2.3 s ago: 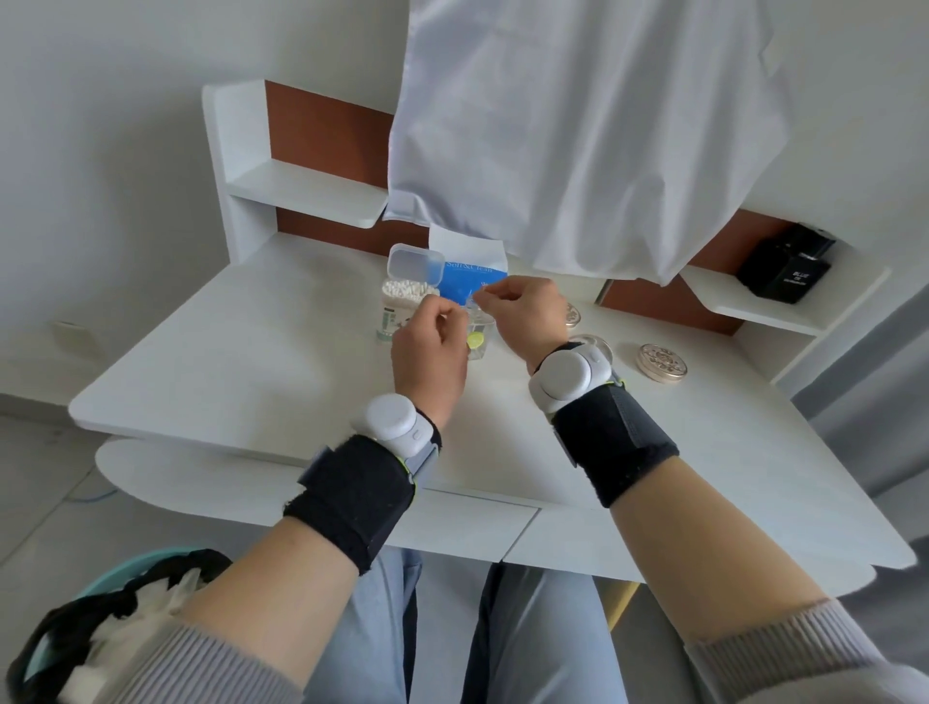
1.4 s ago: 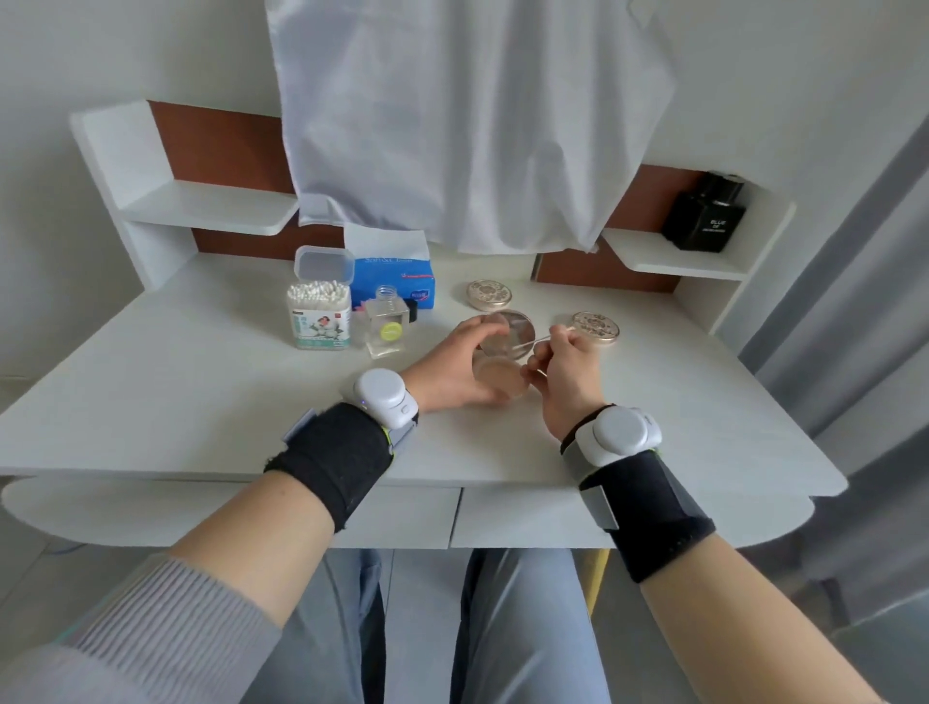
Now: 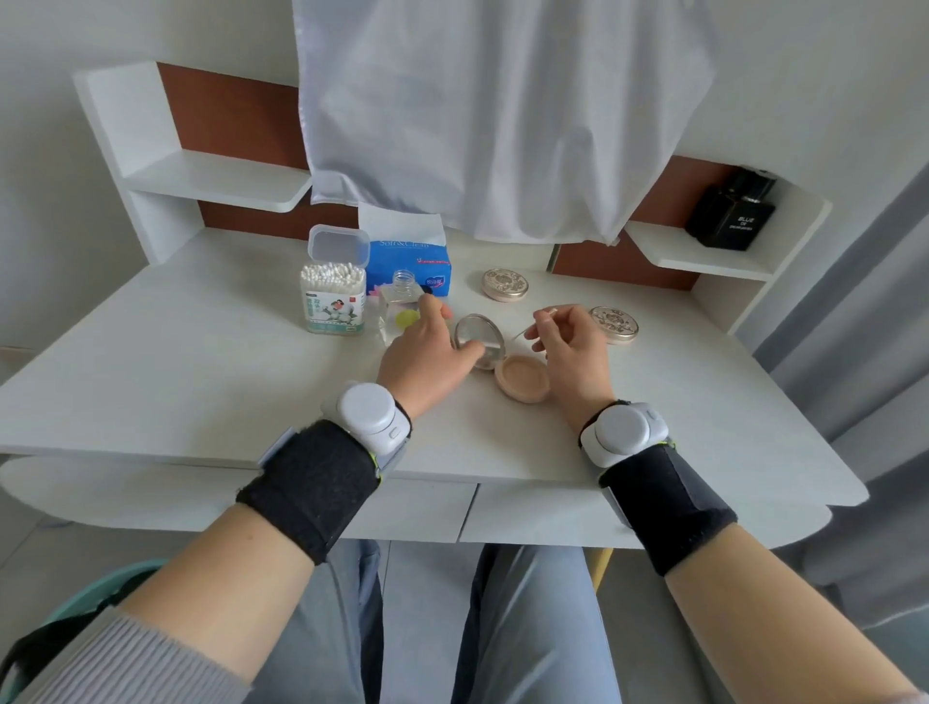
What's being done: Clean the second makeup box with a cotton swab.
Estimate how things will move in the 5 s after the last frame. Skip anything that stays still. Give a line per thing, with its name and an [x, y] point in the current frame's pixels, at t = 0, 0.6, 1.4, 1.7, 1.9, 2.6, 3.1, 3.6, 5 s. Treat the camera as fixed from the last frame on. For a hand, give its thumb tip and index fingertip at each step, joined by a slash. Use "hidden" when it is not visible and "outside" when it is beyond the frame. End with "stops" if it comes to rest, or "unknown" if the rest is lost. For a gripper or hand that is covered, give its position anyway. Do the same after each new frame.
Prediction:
white cotton swab: [531, 328] [517, 328] [475, 312] [478, 338] [500, 341] [503, 346] stops
left hand: [476, 336]/[448, 312] [488, 358]/[470, 291] [486, 360]/[471, 317] [492, 362]/[474, 319] [496, 363]/[474, 315] [510, 382]/[456, 321] [498, 376]/[477, 314] stops
right hand: [542, 312]/[542, 322] [521, 312]/[522, 322] [483, 294]/[483, 297] [483, 328]/[486, 337] [503, 332]/[507, 343] [509, 311]/[512, 320] [505, 319]/[507, 325] [511, 325]/[513, 334] [510, 320]/[510, 327]

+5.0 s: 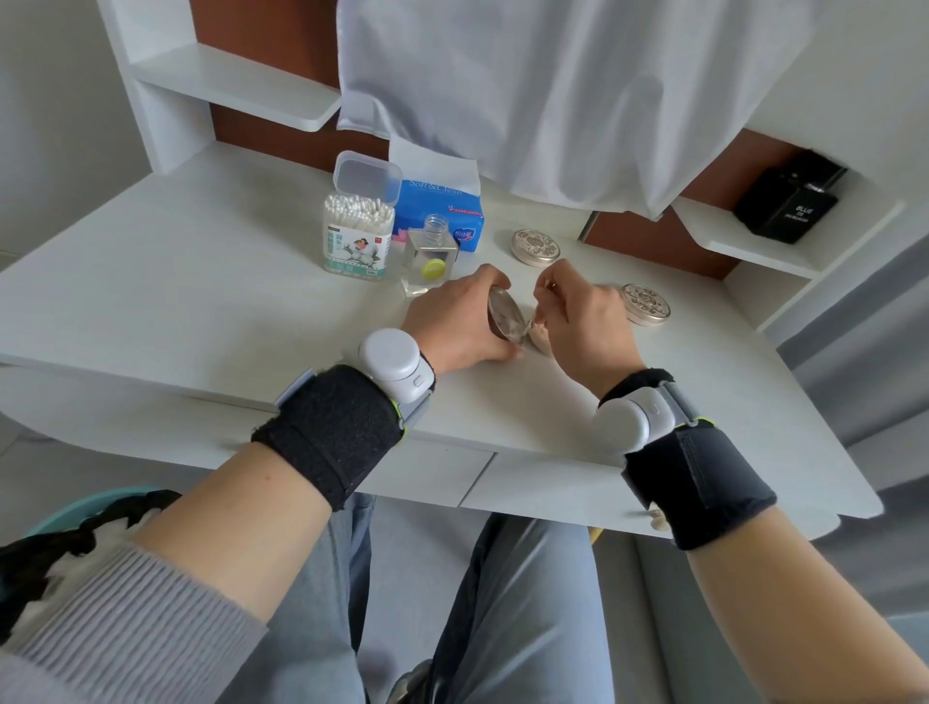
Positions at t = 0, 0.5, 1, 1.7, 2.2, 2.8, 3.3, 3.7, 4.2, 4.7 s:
white cotton swab: [534, 318] [531, 320] [535, 323] [529, 316] [531, 314] [537, 314] [535, 315] [537, 316] [533, 322] [552, 312]
right hand: [547, 285]/[545, 293] [545, 295]/[542, 304] [553, 295]/[553, 305] [542, 290]/[540, 294] [544, 285]/[537, 289] [541, 283]/[535, 286] [542, 287]/[536, 289] [546, 279]/[540, 282] [540, 286]/[534, 289] [574, 291]/[571, 295]

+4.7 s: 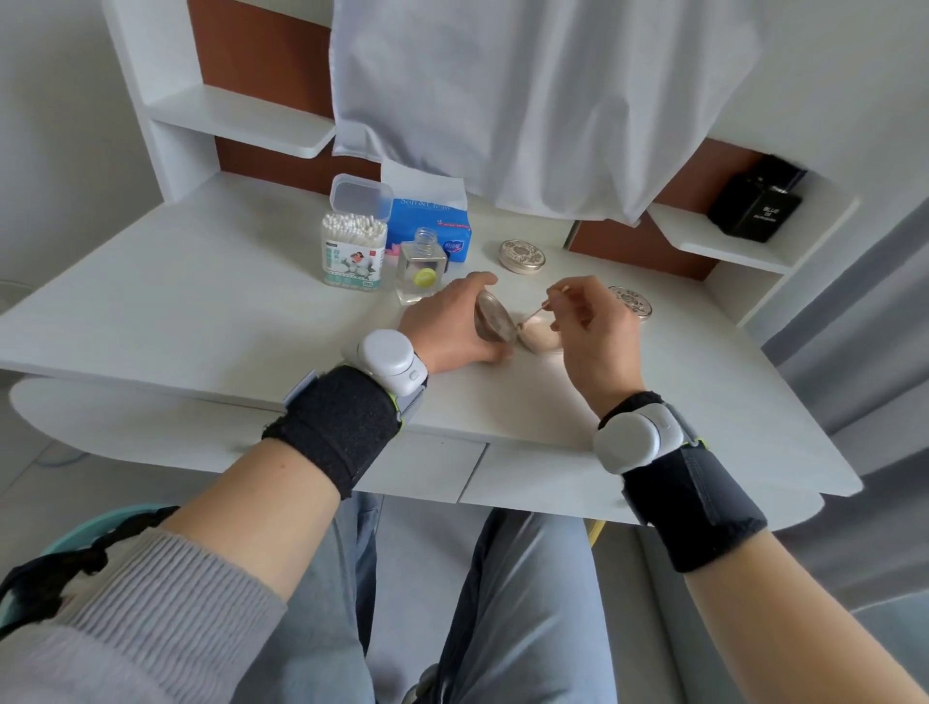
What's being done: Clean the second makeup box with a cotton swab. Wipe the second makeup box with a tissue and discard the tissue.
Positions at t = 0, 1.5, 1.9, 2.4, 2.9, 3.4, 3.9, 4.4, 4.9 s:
white cotton swab: [536, 312] outside hidden hidden hidden hidden hidden hidden hidden
white tissue: [424, 186] [424, 186] [424, 186] [424, 186] [424, 186] [424, 186] [424, 186] [407, 187] [429, 116]
blue tissue pack: [428, 229] [428, 229] [428, 229] [428, 229] [428, 229] [428, 229] [428, 229] [428, 229] [429, 190]
left hand: [514, 349]/[496, 276] outside [232, 337]/[249, 320] [500, 334]/[470, 296] [488, 314]/[477, 271] [487, 304]/[490, 285] [490, 298]/[494, 293] [486, 293]/[485, 295] [486, 293]/[490, 286]
right hand: [554, 291]/[552, 296] [68, 387]/[43, 372] [321, 303]/[304, 282] [534, 334]/[554, 304] [522, 355]/[556, 307] [535, 265]/[540, 265] [431, 188]/[439, 169] [426, 197]/[422, 197] [460, 115]/[456, 137]

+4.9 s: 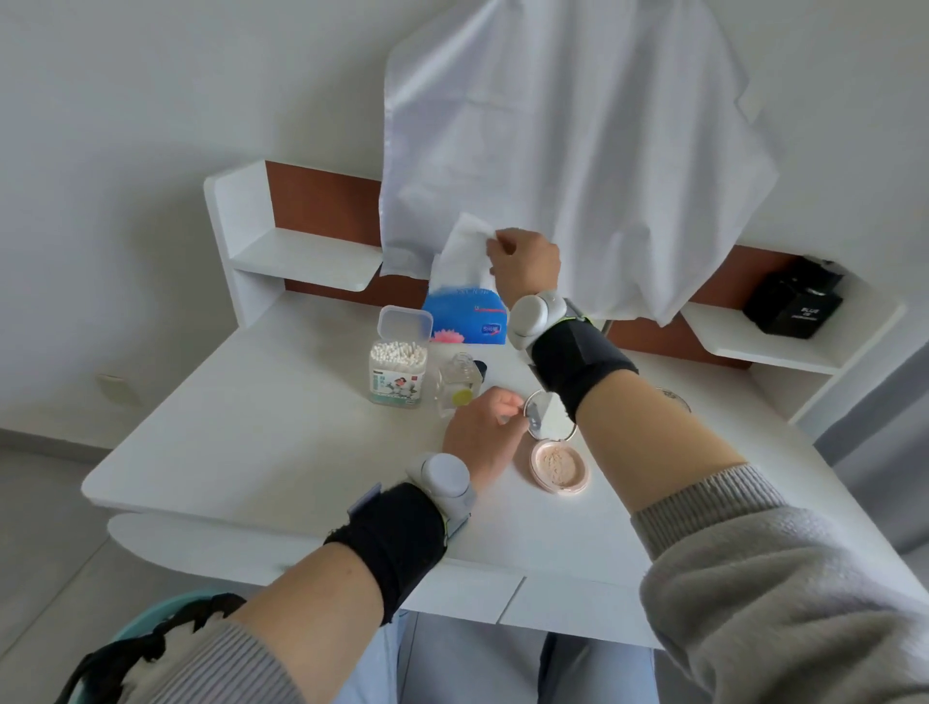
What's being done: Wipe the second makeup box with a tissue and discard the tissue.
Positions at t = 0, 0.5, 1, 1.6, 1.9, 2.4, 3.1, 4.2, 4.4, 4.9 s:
white tissue: [464, 255] [500, 266] [591, 314] [586, 379] [587, 390] [583, 413] [584, 411] [584, 401] [582, 403] [585, 387]
blue tissue pack: [466, 316] [479, 334] stops
left hand: [521, 414]/[525, 405] [531, 416]/[530, 397] [588, 325]/[605, 341] [568, 365]/[570, 380] [563, 380]/[558, 376] [543, 389]/[563, 391] [561, 402]/[563, 377] [569, 405]/[578, 384] [568, 407]/[584, 392] [576, 397]/[572, 392]
right hand: [492, 251]/[490, 267] [543, 242]/[535, 249] [602, 313]/[612, 329] [596, 382]/[591, 380] [594, 392]/[593, 390] [608, 410]/[604, 402] [603, 399]/[604, 397] [597, 402]/[604, 395] [596, 406]/[599, 397] [597, 401]/[598, 404]

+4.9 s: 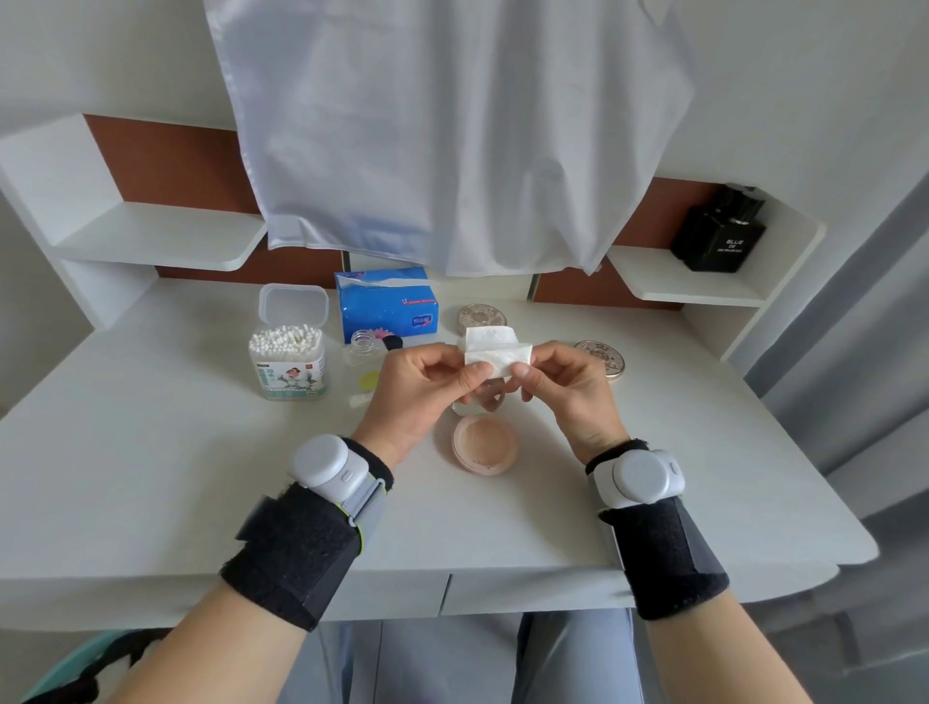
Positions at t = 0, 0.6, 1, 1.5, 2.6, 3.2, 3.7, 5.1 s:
round powder compact with mirror lid: [483, 427] [483, 427] [483, 427] [483, 427] [483, 427] [482, 413] [456, 395] [446, 400]
white tissue: [496, 353] [488, 370] [493, 381] [498, 382] [557, 373] [502, 374] [478, 368] [481, 387]
left hand: [490, 366]/[487, 360] [479, 382]/[452, 386] [490, 379]/[493, 357] [489, 377]/[487, 378] [452, 360]/[451, 347] [456, 349]/[454, 374] [437, 330]/[487, 353] [449, 362]/[483, 380]
right hand: [515, 366]/[517, 369] [503, 373]/[522, 369] [510, 381]/[514, 363] [515, 366]/[511, 363] [547, 366]/[553, 363] [494, 368]/[507, 380] [479, 366]/[490, 369] [501, 390]/[476, 381]

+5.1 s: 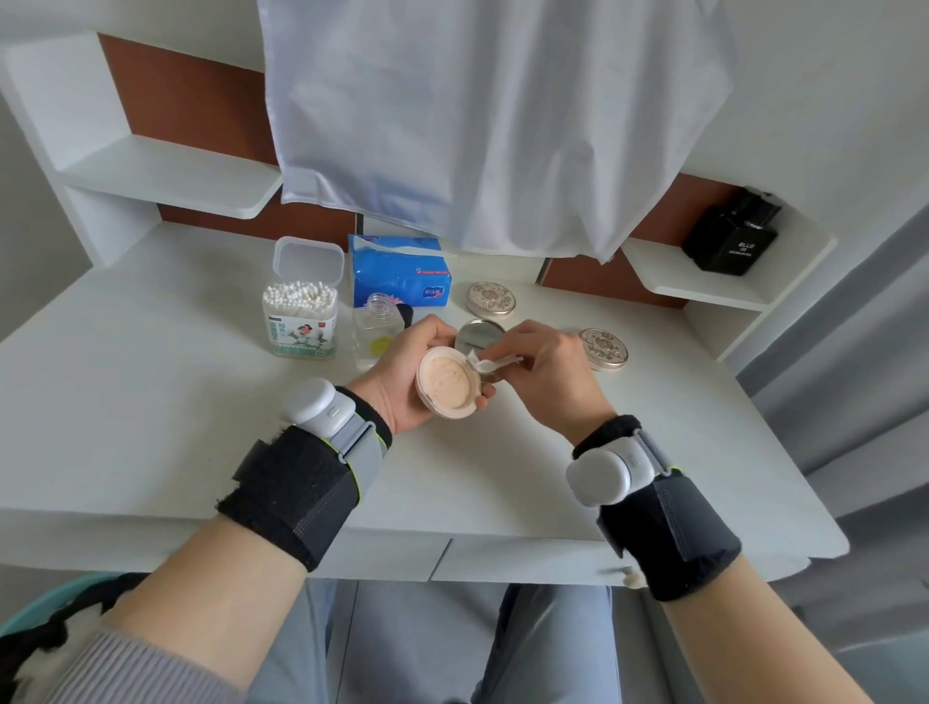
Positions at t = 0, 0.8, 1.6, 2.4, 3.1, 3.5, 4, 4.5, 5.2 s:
white tissue: [491, 361] [471, 339] [506, 332] [487, 359] [485, 319] [495, 349] [488, 353] [492, 347] [482, 360]
left hand: [462, 333]/[495, 354] [462, 333]/[492, 355] [464, 337]/[494, 350] [466, 336]/[498, 355] [463, 331]/[495, 344] [463, 329]/[498, 345] [456, 329]/[490, 342] [453, 327]/[480, 341] [457, 329]/[481, 344]
right hand: [510, 366]/[487, 355] [492, 342]/[469, 328] [525, 327]/[502, 319] [491, 354]/[470, 351] [491, 319]/[479, 315] [494, 342]/[489, 346] [493, 350]/[475, 347] [510, 336]/[493, 340] [491, 354]/[472, 352]

